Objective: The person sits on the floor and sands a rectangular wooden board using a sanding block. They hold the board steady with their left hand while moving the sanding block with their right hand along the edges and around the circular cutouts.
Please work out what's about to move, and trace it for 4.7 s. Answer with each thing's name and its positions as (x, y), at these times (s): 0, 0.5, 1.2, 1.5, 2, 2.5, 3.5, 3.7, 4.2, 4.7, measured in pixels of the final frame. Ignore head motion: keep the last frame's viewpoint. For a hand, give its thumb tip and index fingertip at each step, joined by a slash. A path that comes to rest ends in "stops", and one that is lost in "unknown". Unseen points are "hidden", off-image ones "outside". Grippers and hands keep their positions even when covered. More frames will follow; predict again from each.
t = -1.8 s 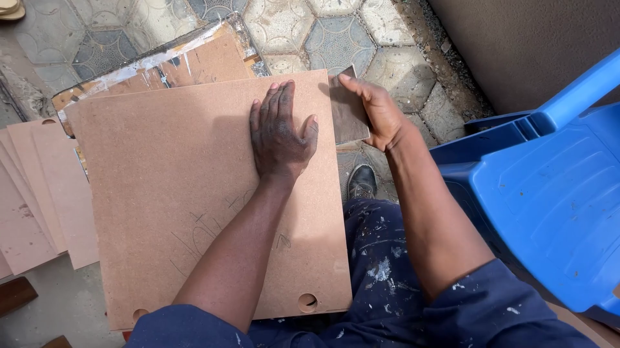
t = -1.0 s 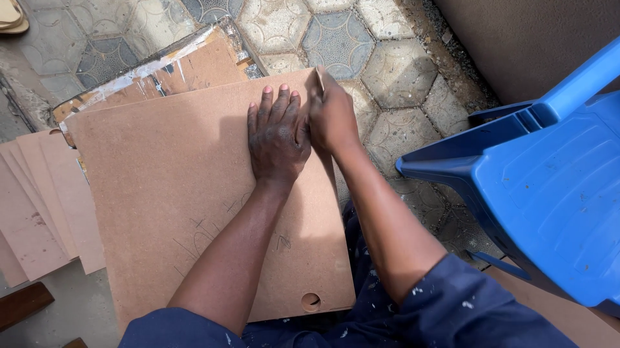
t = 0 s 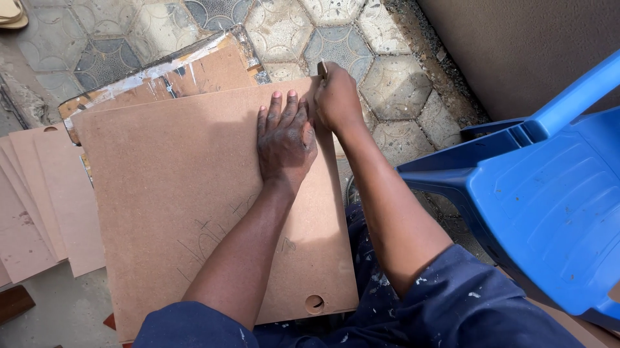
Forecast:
flat sanding block: (323, 73) (349, 98) (345, 89) (327, 143) (342, 95) (323, 83) (346, 94) (350, 131) (348, 104) (359, 93)
brown board with two round cutouts: (218, 205) (215, 207) (217, 209) (216, 207) (215, 204) (216, 202) (234, 189) (234, 189) (237, 190) (231, 191)
left hand: (311, 120)/(305, 100) (288, 119)/(279, 88) (295, 119)/(283, 91) (293, 119)/(283, 92) (293, 120)/(287, 92) (291, 123)/(286, 90) (328, 134)/(295, 102) (328, 131)/(294, 99) (333, 136)/(303, 99) (324, 132)/(302, 98)
right hand: (325, 80)/(319, 77) (291, 100)/(319, 63) (302, 53)/(329, 32) (302, 130)/(329, 116) (335, 61)/(320, 67) (304, 79)/(306, 70) (330, 89)/(336, 78) (338, 124)/(344, 113) (320, 104)/(334, 86) (350, 56)/(332, 69)

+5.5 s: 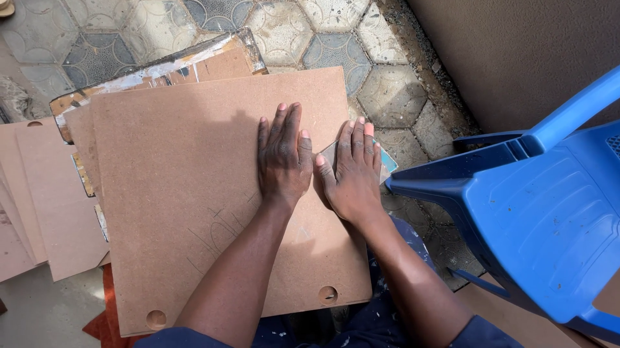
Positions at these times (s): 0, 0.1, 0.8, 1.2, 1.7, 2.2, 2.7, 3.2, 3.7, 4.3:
flat sanding block: (363, 162) (365, 149) (353, 114) (357, 137) (358, 154) (354, 139) (348, 90) (350, 135) (356, 160) (357, 147)
left hand: (306, 131)/(299, 107) (306, 131)/(299, 106) (328, 139)/(313, 109) (333, 139)/(316, 110) (333, 140)/(317, 111) (336, 143)/(319, 113) (337, 143)/(321, 114) (316, 132)/(315, 107) (323, 138)/(315, 107) (334, 140)/(317, 112)
right hand: (317, 157)/(348, 126) (322, 136)/(344, 109) (339, 77)/(326, 83) (342, 112)/(327, 114) (334, 120)/(326, 126) (340, 110)/(328, 114) (334, 59)/(325, 62) (339, 116)/(362, 106) (325, 128)/(338, 114) (348, 113)/(331, 114)

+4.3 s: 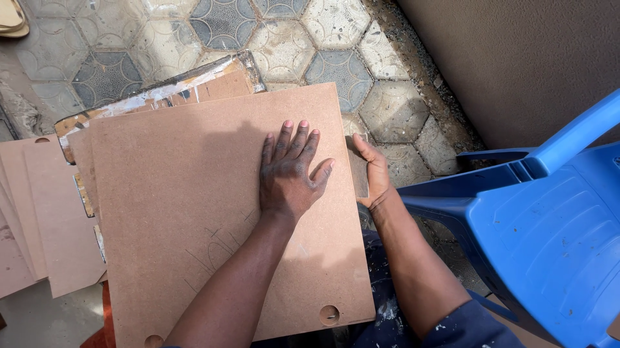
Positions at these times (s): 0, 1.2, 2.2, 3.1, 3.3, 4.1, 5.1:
flat sanding block: (357, 168) (359, 200) (359, 197) (362, 213) (355, 184) (362, 198) (379, 214)
brown board with two round cutouts: (228, 217) (228, 213) (230, 217) (230, 207) (232, 206) (238, 205) (242, 196)
left hand: (334, 161)/(317, 133) (340, 164)/(327, 136) (336, 174)/(316, 143) (339, 166)/(314, 135) (337, 168)/(315, 134) (337, 164)/(316, 132) (338, 156)/(308, 123)
right hand: (348, 134)/(332, 134) (344, 175)/(347, 164) (340, 151)/(328, 155) (356, 183)/(357, 172) (355, 147)/(338, 147) (353, 196)/(347, 172) (366, 214)/(358, 182)

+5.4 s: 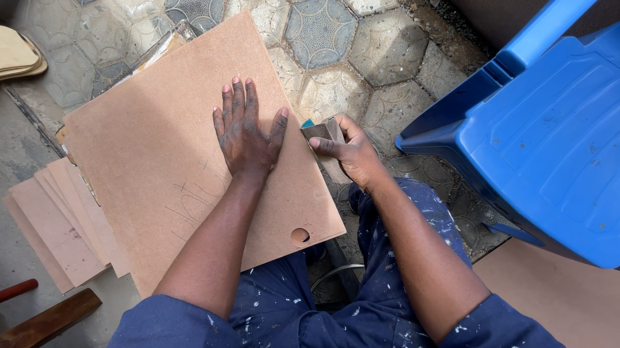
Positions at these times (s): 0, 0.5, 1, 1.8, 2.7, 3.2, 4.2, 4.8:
flat sanding block: (327, 145) (320, 145) (320, 137) (315, 135) (301, 93) (304, 104) (292, 79) (296, 86)
brown board with two round cutouts: (199, 160) (200, 164) (200, 166) (201, 165) (195, 167) (191, 167) (188, 171) (188, 172)
right hand: (309, 144)/(316, 130) (305, 133)/(300, 121) (309, 122)/(303, 122) (297, 130)/(294, 122) (290, 105)/(287, 108) (292, 113)/(288, 108) (275, 84)/(276, 72) (284, 85)/(282, 92)

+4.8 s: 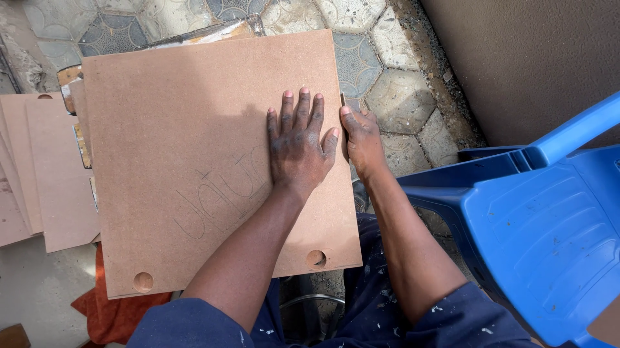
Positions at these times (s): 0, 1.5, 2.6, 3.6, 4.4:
flat sanding block: (352, 111) (361, 163) (359, 166) (342, 77) (331, 81)
left hand: (337, 130)/(320, 97) (329, 123)/(323, 97) (340, 129)/(323, 97) (309, 118)/(300, 95) (308, 123)/(304, 98)
right hand: (343, 108)/(333, 112) (349, 165)/(344, 165) (372, 142)/(368, 131) (323, 66)/(358, 56) (314, 70)/(349, 59)

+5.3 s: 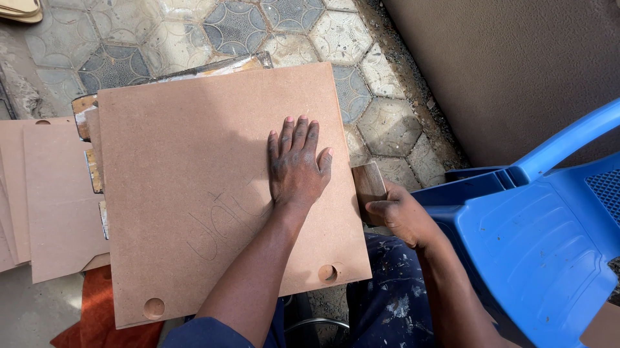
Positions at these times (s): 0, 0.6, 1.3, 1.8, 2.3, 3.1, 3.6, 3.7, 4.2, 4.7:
flat sanding block: (369, 189) (375, 175) (363, 184) (353, 159) (362, 206) (359, 169) (357, 197) (357, 178) (361, 197) (366, 204)
brown board with two round cutouts: (230, 188) (233, 185) (240, 185) (235, 179) (238, 174) (233, 170) (232, 172) (231, 169) (231, 171) (231, 174)
left hand: (331, 149)/(315, 124) (352, 160)/(338, 117) (343, 178)/(317, 151) (341, 175)/(318, 143) (345, 180)/(322, 148) (345, 180)/(321, 144) (345, 180)/(321, 146) (344, 179)/(321, 144) stops
right hand: (367, 211)/(358, 194) (371, 185)/(366, 173) (356, 188)/(359, 171) (342, 146)/(342, 136) (353, 186)/(336, 193) (347, 146)/(332, 153) (349, 196)/(345, 188) (344, 173)/(339, 174) (349, 197)/(349, 182) (357, 198)/(347, 213)

